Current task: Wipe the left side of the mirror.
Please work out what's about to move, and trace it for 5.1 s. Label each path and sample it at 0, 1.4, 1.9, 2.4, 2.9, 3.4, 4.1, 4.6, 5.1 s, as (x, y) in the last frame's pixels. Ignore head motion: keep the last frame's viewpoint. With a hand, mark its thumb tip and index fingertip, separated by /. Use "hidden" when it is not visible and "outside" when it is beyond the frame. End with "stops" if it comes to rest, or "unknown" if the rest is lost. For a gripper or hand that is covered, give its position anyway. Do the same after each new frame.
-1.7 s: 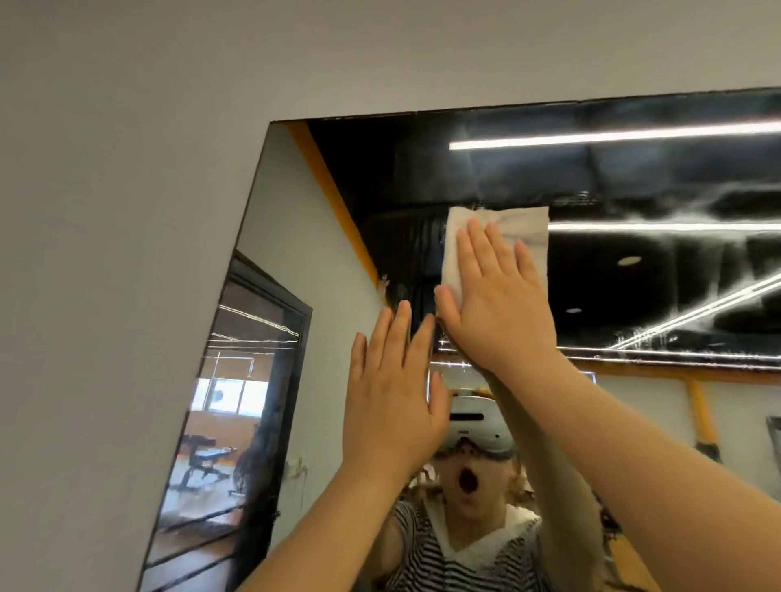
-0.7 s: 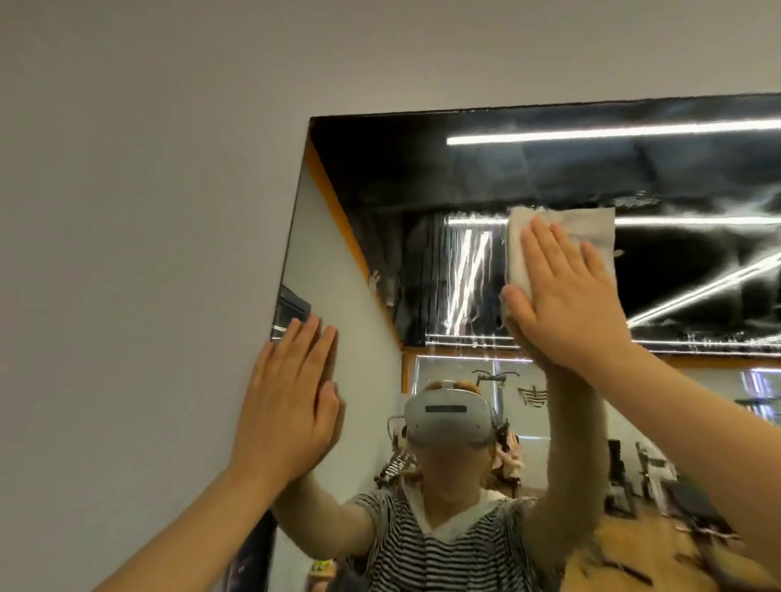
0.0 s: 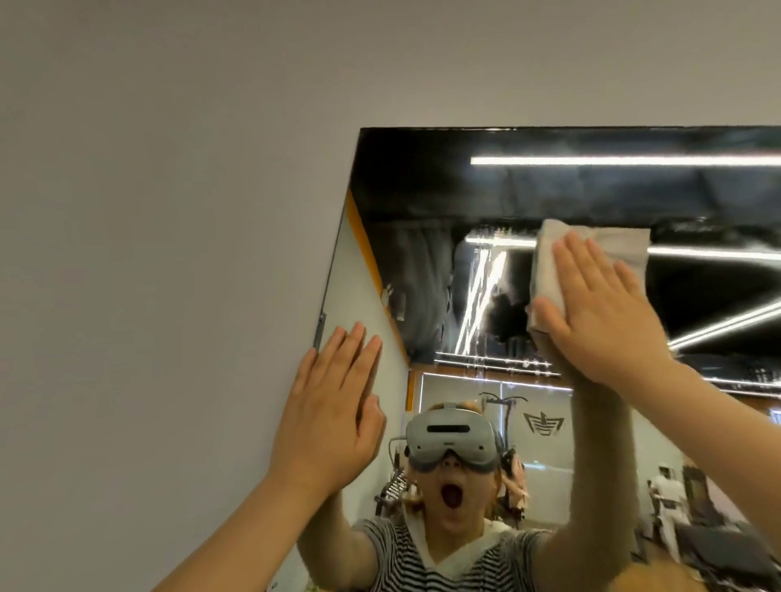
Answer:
white folded cloth: (589, 276) (371, 250) (505, 251) (651, 256) (595, 253) (432, 250) (395, 270) (537, 268) (689, 262)
left hand: (373, 391)/(372, 331) (374, 387)/(334, 335) (371, 390)/(329, 320) (370, 389)/(330, 331) (370, 389)/(332, 330) (370, 389)/(327, 330) (371, 390)/(322, 325) (372, 391)/(323, 329) (372, 389)/(322, 333)
right hand: (539, 294)/(557, 240) (323, 262)/(345, 212) (457, 267)/(478, 216) (594, 256)/(639, 218) (538, 254)/(584, 216) (383, 259)/(414, 209) (351, 292)/(368, 236) (485, 287)/(506, 232) (629, 272)/(663, 222)

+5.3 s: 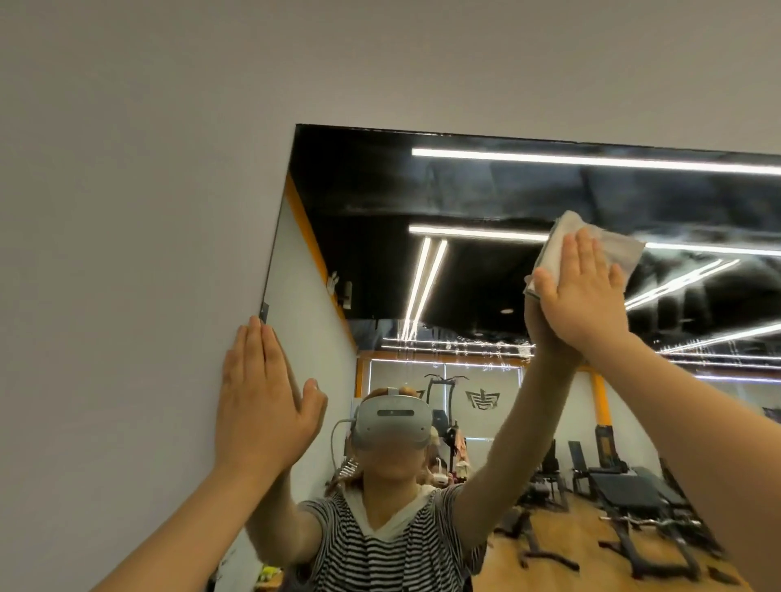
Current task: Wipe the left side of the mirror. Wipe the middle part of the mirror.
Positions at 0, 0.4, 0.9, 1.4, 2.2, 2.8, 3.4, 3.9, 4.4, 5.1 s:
white folded cloth: (586, 264) (488, 269) (336, 296) (300, 354) (301, 381) (310, 374) (328, 364) (385, 376) (421, 364) (393, 363)
left hand: (313, 375)/(264, 326) (312, 375)/(263, 318) (247, 428)/(222, 371) (241, 425)/(216, 370) (301, 395)/(296, 358) (332, 381)/(302, 322) (363, 365)/(320, 312) (414, 386)/(387, 320) (458, 371)/(420, 308) (429, 364)/(379, 315)
right hand: (542, 265)/(570, 231) (444, 273)/(477, 235) (288, 310)/(318, 261) (247, 371)/(279, 319) (505, 412)/(506, 365) (521, 424)/(532, 373) stops

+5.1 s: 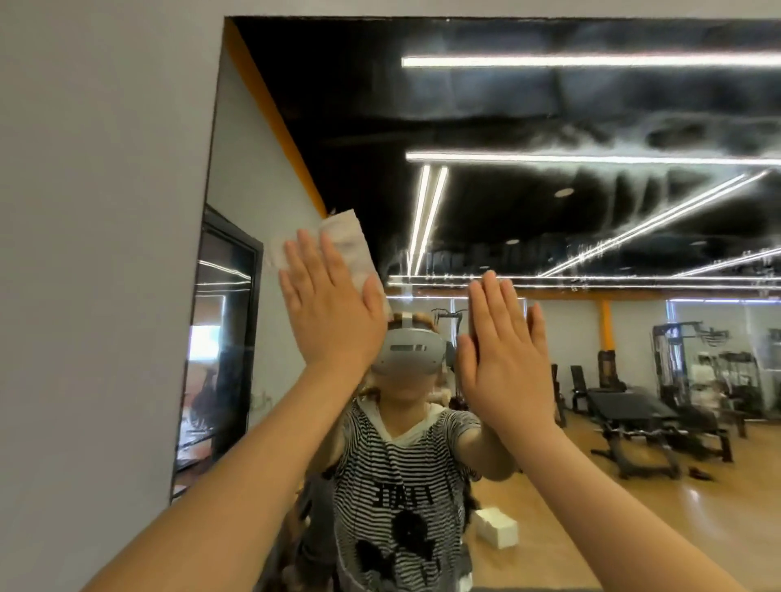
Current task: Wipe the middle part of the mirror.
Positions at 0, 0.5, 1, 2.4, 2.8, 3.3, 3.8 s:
white folded cloth: (332, 275) (393, 278) (388, 283) (445, 286) (525, 278) (496, 262) (508, 275)
left hand: (367, 273)/(316, 227) (436, 283)/(390, 226) (429, 284)/(384, 235) (491, 288)/(442, 232) (569, 284)/(522, 229) (536, 267)/(492, 217) (541, 284)/(513, 226)
right hand: (463, 330)/(479, 282) (468, 327)/(476, 285) (640, 323)/(665, 276) stops

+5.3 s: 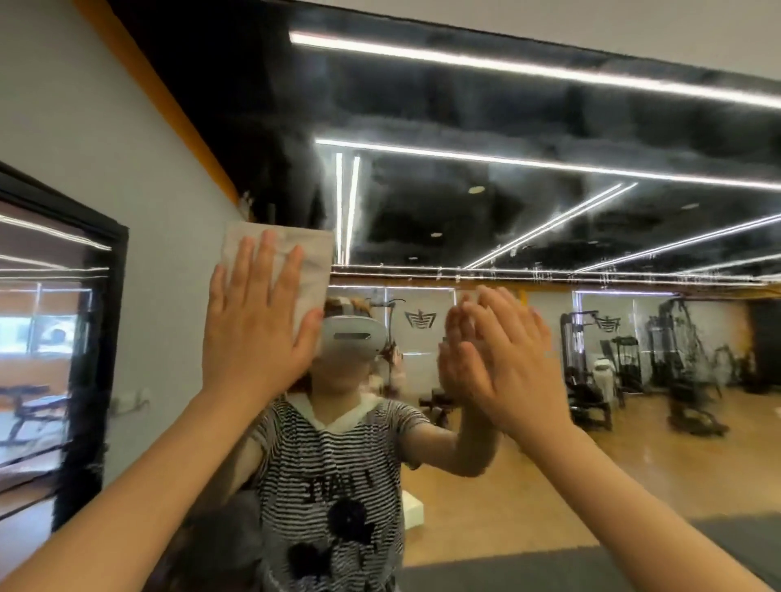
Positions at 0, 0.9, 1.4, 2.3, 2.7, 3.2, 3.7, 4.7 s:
white folded cloth: (275, 290) (275, 291) (319, 291) (339, 276) (395, 280) (337, 270) (372, 277) (493, 280)
left hand: (313, 304)/(291, 243) (310, 290)/(285, 238) (367, 300)/(329, 245) (378, 284)/(348, 228) (433, 281)/(398, 233) (376, 272)/(337, 229) (410, 285)/(382, 230) (530, 283)/(504, 232)
right hand: (462, 340)/(466, 299) (573, 366)/(585, 318) stops

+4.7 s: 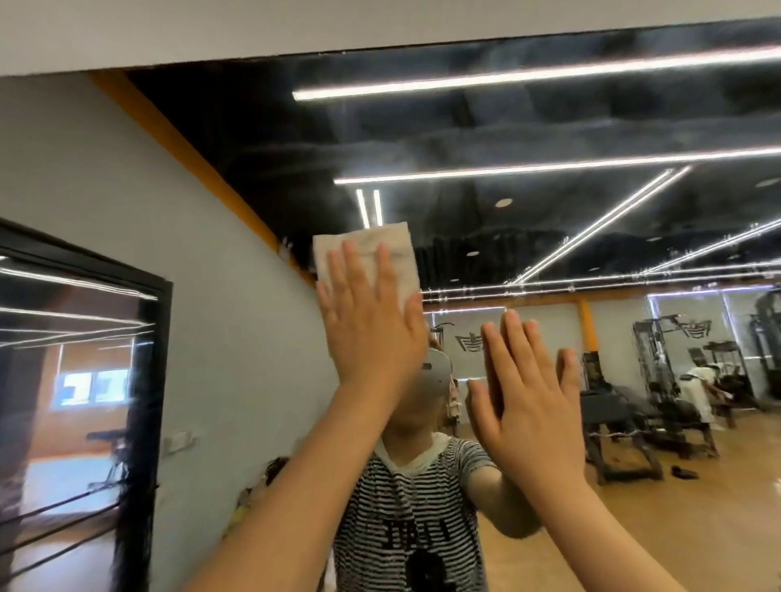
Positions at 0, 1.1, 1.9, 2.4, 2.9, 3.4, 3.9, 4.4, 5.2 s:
white folded cloth: (369, 287) (374, 290) (377, 289) (398, 287) (394, 281) (403, 269) (478, 277) (574, 280) (601, 288)
left hand: (409, 286)/(375, 235) (414, 302)/(381, 252) (416, 301)/(379, 251) (438, 290)/(401, 245) (432, 283)/(390, 243) (439, 272)/(391, 233) (512, 281)/(475, 233) (621, 293)/(573, 235) (656, 304)/(609, 245)
right hand: (474, 373)/(493, 318) (475, 377)/(490, 321) (648, 379)/(667, 315) (671, 384)/(683, 322) (670, 383)/(685, 321) (671, 383)/(687, 321) (674, 383)/(686, 321) stops

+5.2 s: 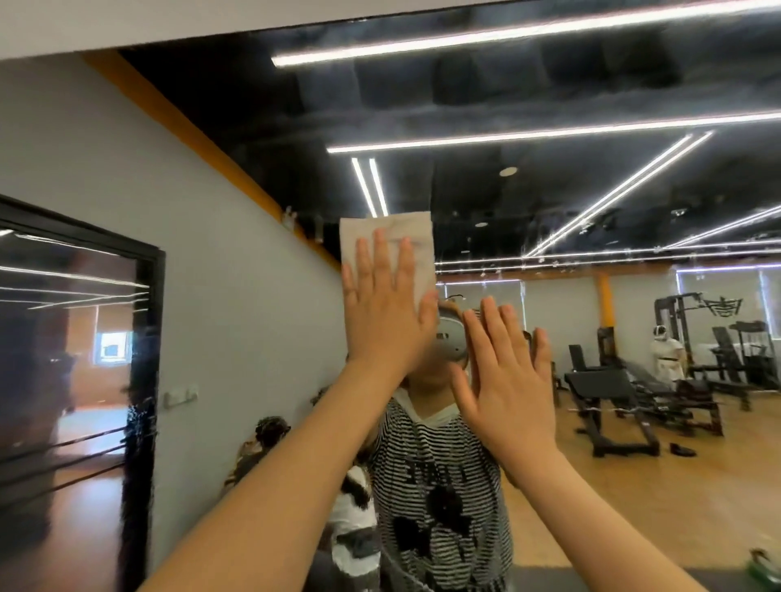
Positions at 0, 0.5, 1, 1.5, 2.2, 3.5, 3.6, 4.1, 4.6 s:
white folded cloth: (388, 271) (387, 273) (387, 273) (452, 256) (373, 249) (548, 252) (548, 251) (547, 251) (549, 244)
left hand: (432, 288)/(403, 231) (428, 292)/(400, 238) (428, 289)/(397, 240) (502, 263)/(461, 220) (412, 260)/(383, 218) (591, 271)/(559, 219) (591, 273)/(561, 218) (590, 272)/(558, 222) (594, 271)/(554, 222)
right hand: (453, 358)/(475, 307) (565, 364)/(579, 306) (628, 343)/(660, 291) (631, 346)/(660, 294) (630, 347)/(661, 293) (630, 348)/(664, 295) (629, 349)/(663, 296) (638, 340)/(655, 299) (629, 347)/(660, 297)

